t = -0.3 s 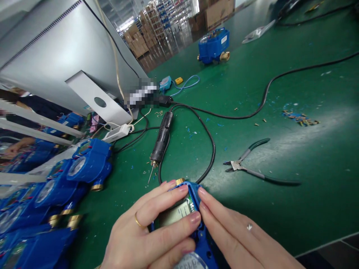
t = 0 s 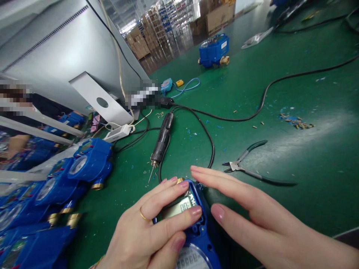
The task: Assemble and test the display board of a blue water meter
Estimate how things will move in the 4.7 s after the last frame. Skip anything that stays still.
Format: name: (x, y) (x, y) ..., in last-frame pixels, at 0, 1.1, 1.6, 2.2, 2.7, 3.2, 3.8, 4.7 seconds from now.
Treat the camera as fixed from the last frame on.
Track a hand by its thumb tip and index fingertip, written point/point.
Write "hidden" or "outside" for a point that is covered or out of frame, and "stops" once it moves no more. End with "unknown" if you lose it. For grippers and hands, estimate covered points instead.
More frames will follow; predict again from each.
blue water meter with open LCD board: (184, 230) (168, 226) (152, 231) (158, 231) (157, 239) (174, 231) (170, 233) (180, 222)
left hand: (176, 223)/(198, 212) (170, 237)/(160, 186) (155, 262)/(143, 205) (135, 232)/(146, 227) (162, 246)/(150, 198) (166, 227)/(159, 192) (165, 228)/(158, 193) (185, 230)/(169, 188)

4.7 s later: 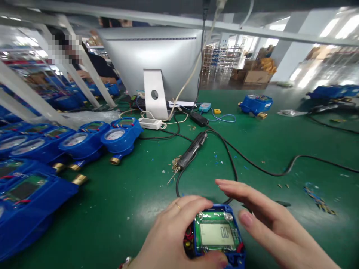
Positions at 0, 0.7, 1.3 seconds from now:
blue water meter with open LCD board: (216, 245) (216, 217) (216, 216)
black electric screwdriver: (192, 152) (193, 150) (212, 119)
left hand: (215, 255)/(210, 205) (214, 226)/(213, 206) (216, 223)/(213, 206)
right hand: (239, 208)/(223, 189) (190, 143)/(196, 142) (212, 103)/(207, 107)

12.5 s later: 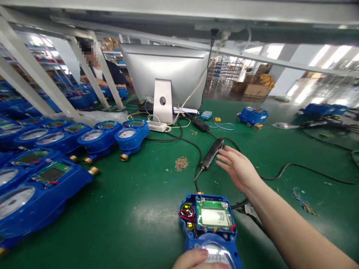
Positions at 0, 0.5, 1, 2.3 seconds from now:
right hand: (220, 149)/(220, 146) (228, 229)/(225, 197) stops

